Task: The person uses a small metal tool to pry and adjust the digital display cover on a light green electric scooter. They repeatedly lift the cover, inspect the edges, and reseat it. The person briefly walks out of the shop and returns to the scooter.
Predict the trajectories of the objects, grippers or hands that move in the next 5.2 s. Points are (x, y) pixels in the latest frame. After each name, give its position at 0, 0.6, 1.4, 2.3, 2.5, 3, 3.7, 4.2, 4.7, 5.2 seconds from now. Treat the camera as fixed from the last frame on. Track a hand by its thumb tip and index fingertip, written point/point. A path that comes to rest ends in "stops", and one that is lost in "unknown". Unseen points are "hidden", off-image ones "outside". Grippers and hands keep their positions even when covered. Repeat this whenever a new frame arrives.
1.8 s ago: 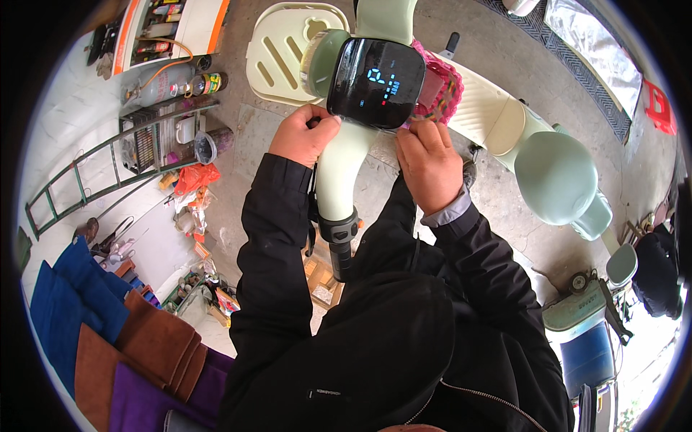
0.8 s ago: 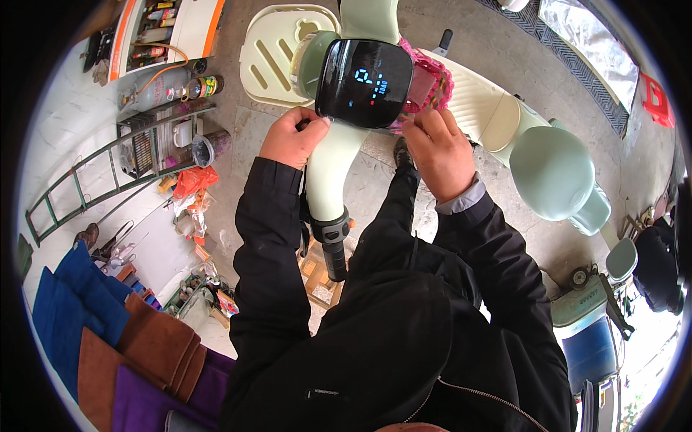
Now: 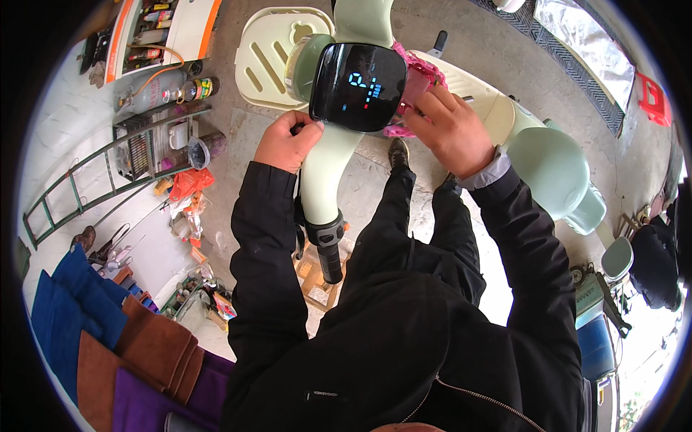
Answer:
small metal utility knife: (458, 100) (452, 67) (429, 125) (388, 164) (376, 169) (411, 150) (410, 128) (395, 134) (459, 87) (443, 60)
thin strip of clear film: (350, 131) (351, 130) (355, 133) (341, 139) (337, 139) (317, 144) (279, 138) hidden hidden hidden
left hand: (320, 124)/(314, 128) (321, 125)/(317, 130) (325, 125)/(320, 129) (316, 120)/(311, 122) (314, 122)/(309, 121) (278, 131)/(275, 134) (256, 117)/(248, 115) (252, 106)/(257, 98) (401, 229)/(413, 231) (392, 225)/(400, 219)
right hand: (421, 130)/(417, 120) (427, 110)/(418, 101) (394, 129)/(402, 123) (363, 163)/(371, 160) (357, 172)/(362, 165) (398, 153)/(398, 141) (407, 137)/(402, 122) (397, 145)/(391, 133) (434, 123)/(430, 111) (420, 106)/(419, 102)

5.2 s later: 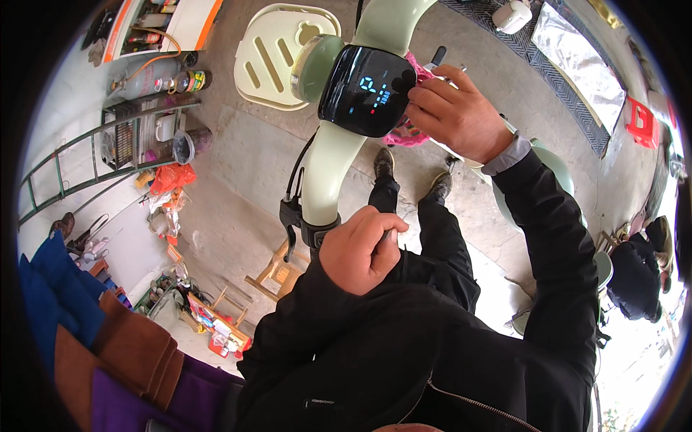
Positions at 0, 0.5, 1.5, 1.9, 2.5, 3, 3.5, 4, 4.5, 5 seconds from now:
small metal utility knife: (452, 76) (446, 78) (442, 74) (444, 71) (449, 61) (453, 52) (474, 54) (404, 128) (411, 131) (412, 129)
left hand: (391, 231)/(400, 225) (388, 242)/(402, 233) (388, 240)/(399, 230) (389, 239)/(400, 231) (386, 238)/(397, 231) (386, 239)/(397, 232) (385, 241)/(395, 230) (385, 237)/(397, 231) (380, 241)/(393, 231) (382, 242)/(394, 232)
right hand: (424, 117)/(424, 113) (421, 118)/(418, 115) (422, 118)/(416, 113) (421, 116)/(417, 112) (425, 107)/(424, 102) (435, 96)/(426, 90) (447, 97)/(440, 87) (378, 131)/(386, 139) (387, 123)/(391, 132) (386, 122)/(393, 129)

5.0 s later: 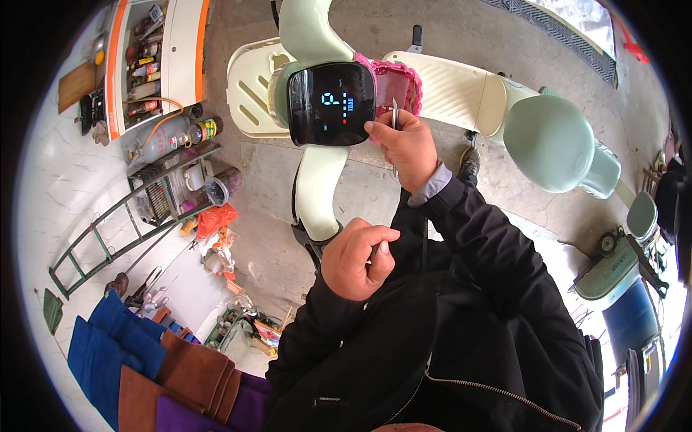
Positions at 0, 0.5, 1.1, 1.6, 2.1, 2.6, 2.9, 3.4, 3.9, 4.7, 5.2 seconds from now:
small metal utility knife: (395, 122) (395, 134) (430, 174) (469, 197) (479, 208) (494, 231) (501, 230) (475, 196) (380, 142) (301, 94) (298, 93)
thin strip of clear film: hidden hidden (411, 228) (441, 227) (433, 242) hidden hidden hidden hidden hidden hidden
thin strip of clear film: (374, 112) (374, 120) (408, 181) (444, 210) (451, 193) hidden hidden hidden hidden hidden hidden
left hand: (384, 241)/(392, 230) (387, 240)/(394, 229) (410, 214)/(407, 194) (443, 207)/(441, 192) (434, 178)/(435, 179) (452, 177)/(465, 193) (463, 189)/(481, 193) (340, 196)/(353, 179) (238, 94)/(235, 119) (274, 71)/(262, 80) (278, 84)/(267, 85)
right hand: (367, 124)/(376, 128) (376, 126)/(386, 133) (409, 174)/(408, 179) (446, 209)/(442, 202) (459, 222)/(460, 195) (481, 240)/(485, 217) (488, 238)/(488, 222) (473, 213)/(455, 188) (383, 160)/(375, 150) (301, 112)/(308, 114) (299, 112)/(308, 111)

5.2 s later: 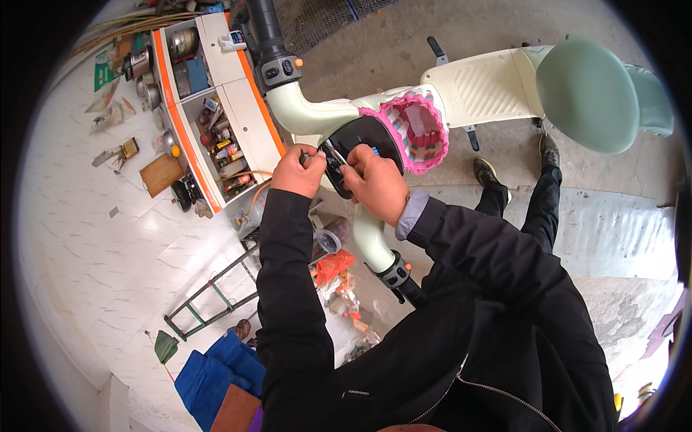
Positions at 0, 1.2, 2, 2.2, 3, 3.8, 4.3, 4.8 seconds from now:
small metal utility knife: (337, 156) (336, 156) (339, 159) (340, 161) (347, 173) (352, 182) (355, 187) (359, 191)
right hand: (344, 170)/(352, 166) (341, 172)/(351, 168) (349, 177)/(358, 176) (350, 180)/(359, 178) (358, 187)/(366, 187) (366, 196)/(375, 197) (371, 200)/(379, 201) (374, 202)/(381, 203)

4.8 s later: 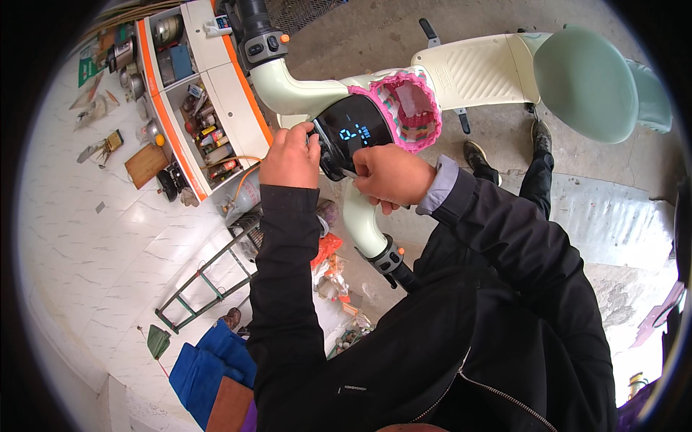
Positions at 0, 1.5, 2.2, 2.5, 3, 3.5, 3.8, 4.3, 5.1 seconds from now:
small metal utility knife: (348, 173) (409, 159) (445, 177) (472, 183) (596, 156) (680, 229) hidden hidden hidden
left hand: (315, 137)/(308, 128) (317, 143)/(307, 140) (349, 204)/(341, 203) (368, 222)/(358, 223) (540, 196)/(534, 200) (641, 164)/(637, 157) unknown
right hand: (364, 184)/(371, 186) (418, 172)/(428, 172) (461, 190)/(468, 189) (487, 196)/(491, 193) (595, 177)/(595, 181) (672, 252)/(677, 217) unknown

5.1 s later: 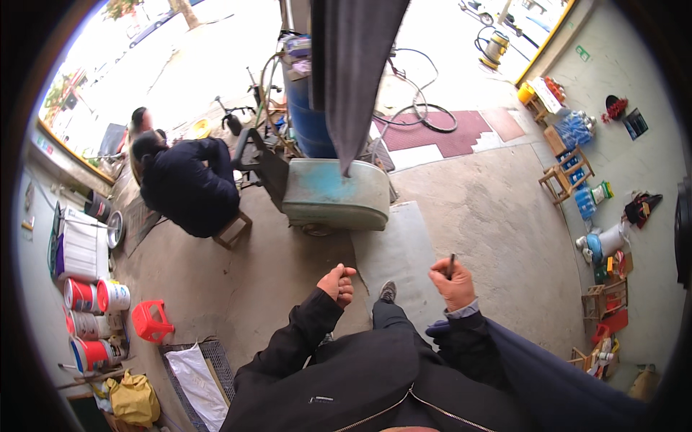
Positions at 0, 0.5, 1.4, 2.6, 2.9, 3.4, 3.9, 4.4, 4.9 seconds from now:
small metal utility knife: (450, 267) (500, 217) (493, 97) (508, 54) (510, 45) (514, 41) stops
left hand: (341, 263)/(350, 273) (438, 188)/(443, 201) (485, 94)/(487, 95) (505, 55)/(509, 61) (506, 47)/(508, 51) (511, 42)/(510, 45) (504, 35)/(506, 37) (510, 34)/(509, 34) (511, 32)/(510, 31)
right hand: (431, 274)/(433, 270) (487, 215)/(484, 214) (488, 98)/(492, 88) (509, 55)/(510, 54) (510, 46)/(512, 46) (513, 40)/(513, 40) (520, 37)/(519, 39) (521, 39)/(520, 39) (517, 43)/(516, 43)

